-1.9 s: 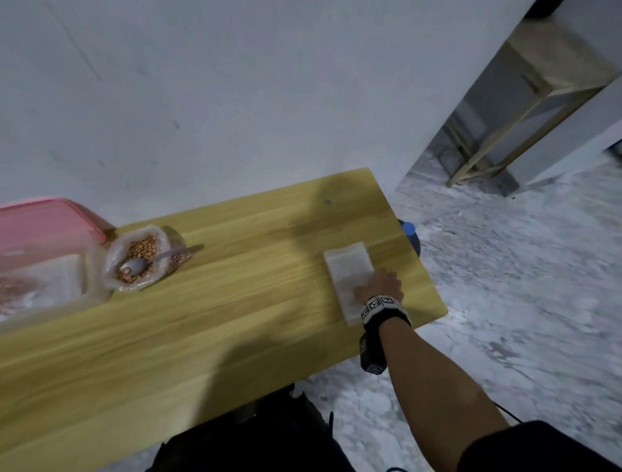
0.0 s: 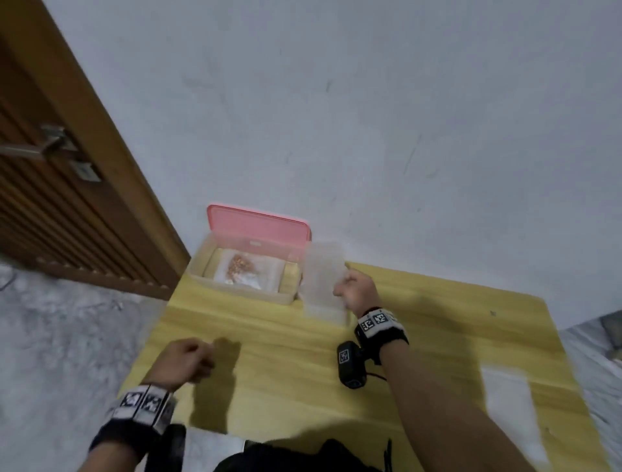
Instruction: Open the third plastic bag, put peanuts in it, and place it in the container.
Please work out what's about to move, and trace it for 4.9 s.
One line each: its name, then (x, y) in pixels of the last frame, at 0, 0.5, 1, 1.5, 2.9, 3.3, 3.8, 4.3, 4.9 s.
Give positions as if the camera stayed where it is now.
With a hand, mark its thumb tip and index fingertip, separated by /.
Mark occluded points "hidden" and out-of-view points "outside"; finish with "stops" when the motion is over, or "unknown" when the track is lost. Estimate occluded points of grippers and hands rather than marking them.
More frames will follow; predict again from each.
clear plastic zip bag: hidden (298, 289) (305, 305) (311, 305) (320, 342) (331, 314) (339, 318) (315, 306) (312, 306)
metal spoon: (353, 294) (353, 294) (353, 294) (353, 294) (353, 294) (353, 294) (353, 294) (339, 288) (349, 272)

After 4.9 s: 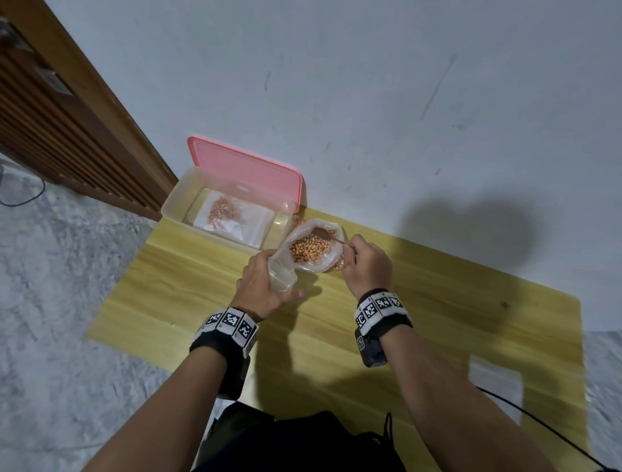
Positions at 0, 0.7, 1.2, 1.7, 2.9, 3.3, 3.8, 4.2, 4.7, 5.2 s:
clear plastic zip bag: (282, 272) (279, 273) (289, 271) (301, 270) (274, 267) (275, 267) (283, 266) (289, 263) (288, 266) (275, 267)
metal spoon: (333, 239) (329, 256) (342, 253) (333, 252) (324, 255) (323, 257) (339, 253) (342, 239) (306, 246) (336, 242)
left hand: (311, 292)/(277, 255) (306, 296)/(272, 247) (312, 296)/(283, 249) (324, 296)/(299, 252) (292, 290)/(268, 248) (293, 292)/(269, 249) (302, 295)/(279, 248) (308, 290)/(282, 241) (308, 292)/(285, 244) (293, 295)/(268, 249)
right hand: (349, 246)/(347, 251) (346, 261)/(348, 269) (374, 253)/(374, 255) (360, 241)/(361, 247) (341, 254)/(338, 259) (344, 260)/(343, 264) (366, 252)/(370, 260) (372, 233)/(376, 237) (322, 234)/(323, 241) (359, 238)/(359, 245)

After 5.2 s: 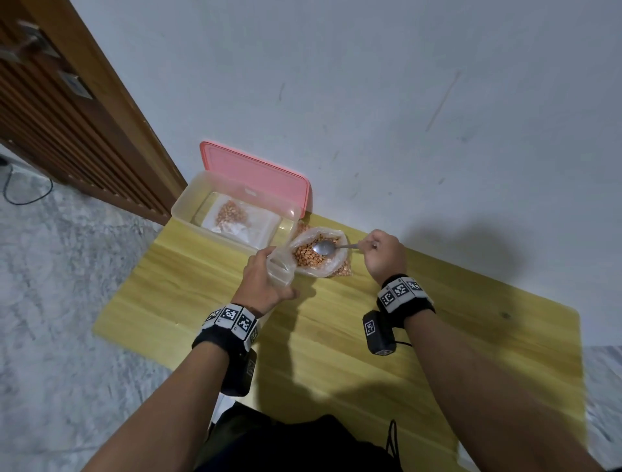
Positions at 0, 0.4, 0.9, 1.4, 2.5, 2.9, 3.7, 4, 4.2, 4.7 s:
clear plastic zip bag: (281, 269) (279, 274) (284, 272) (290, 270) (283, 273) (282, 267) (243, 241) (220, 241) (219, 233) (213, 227)
metal spoon: (341, 246) (328, 254) (333, 259) (344, 255) (330, 256) (333, 261) stops
left hand: (298, 296)/(275, 251) (299, 301)/(277, 255) (306, 300)/(282, 255) (312, 300)/(289, 255) (302, 299)/(279, 254) (305, 294)/(276, 244) (226, 224)/(213, 225) (219, 209)/(210, 218) (218, 211)/(225, 210) (209, 208)/(213, 219)
right hand: (364, 243)/(363, 249) (339, 255)/(336, 257) (352, 262)/(349, 267) (370, 252)/(374, 261) (351, 254)/(350, 256) (337, 241)/(366, 227) (259, 228)/(272, 243) (243, 217)/(247, 230) (225, 209)/(235, 222) (213, 214)/(225, 222)

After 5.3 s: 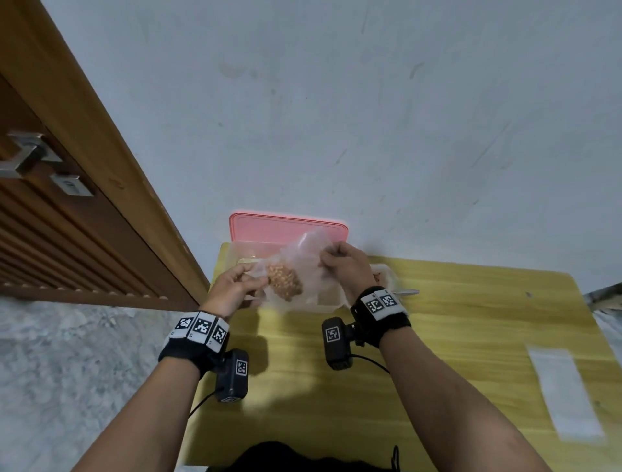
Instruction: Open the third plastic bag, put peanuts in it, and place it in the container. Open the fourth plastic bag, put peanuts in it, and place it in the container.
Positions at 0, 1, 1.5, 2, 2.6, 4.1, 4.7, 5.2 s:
clear plastic zip bag: (566, 393) (566, 393) (566, 393) (566, 393) (566, 393) (383, 307) (350, 304) (370, 329)
right hand: (321, 257)/(325, 258) (317, 282)/(315, 283) (344, 267)/(336, 264) (517, 340)/(512, 333) unknown

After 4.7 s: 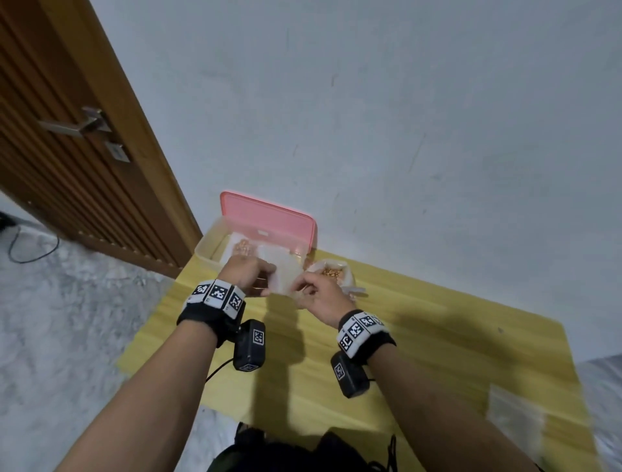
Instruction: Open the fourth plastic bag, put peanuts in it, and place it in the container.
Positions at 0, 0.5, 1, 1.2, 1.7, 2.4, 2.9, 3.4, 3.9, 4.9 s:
clear plastic zip bag: (283, 275) (291, 300) (300, 299) (295, 302) (314, 299) (301, 300) (294, 305) (293, 310) (297, 306) (312, 295)
metal spoon: (354, 291) (354, 291) (354, 291) (354, 291) (354, 291) (354, 291) (347, 273) (331, 290) (346, 286) (323, 278)
left hand: (273, 271)/(273, 274) (303, 289)/(297, 288) (302, 291)/(304, 298) (285, 287)/(290, 292) (337, 336)/(316, 258) (317, 318)/(302, 279) (307, 324)/(292, 284) (308, 329)/(291, 289) (312, 326)/(295, 285) (329, 317)/(316, 278)
right hand: (294, 300)/(293, 293) (296, 275)/(301, 290) (314, 288)/(323, 300) (315, 291)/(331, 300) (314, 293)/(319, 298) (348, 286)/(364, 296) (365, 276)/(362, 285) (351, 298)/(345, 300) (375, 294)/(366, 294) (332, 274)/(332, 286)

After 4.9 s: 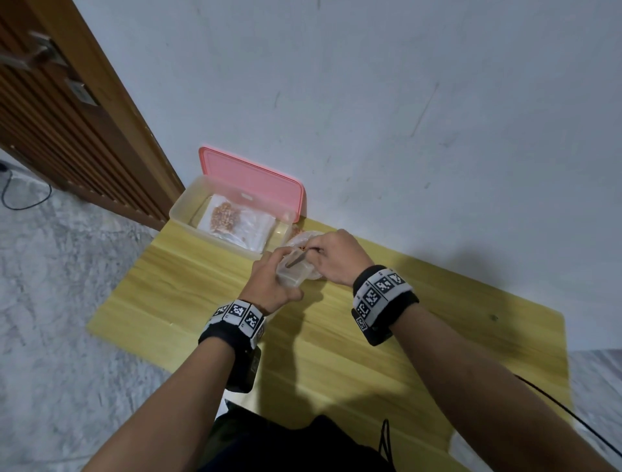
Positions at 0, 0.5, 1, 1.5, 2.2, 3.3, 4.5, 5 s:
clear plastic zip bag: (294, 270) (277, 268) (273, 271) (273, 271) (274, 273) (286, 270) (277, 277) (274, 278)
metal spoon: (301, 256) (322, 245) (326, 254) (317, 265) (325, 267) (303, 260) (319, 267) (324, 267)
left hand: (305, 298)/(296, 254) (288, 294)/(273, 250) (283, 298)/(266, 254) (283, 297)/(267, 253) (284, 300)/(268, 255) (297, 298)/(282, 251) (286, 304)/(271, 261) (284, 307)/(268, 262)
right hand: (311, 253)/(311, 265) (360, 240)/(357, 252) (348, 251)/(344, 264) (338, 268)/(335, 277) (345, 277)/(342, 282) (323, 255)/(317, 266) (335, 276)/(332, 281) (345, 277)/(341, 282)

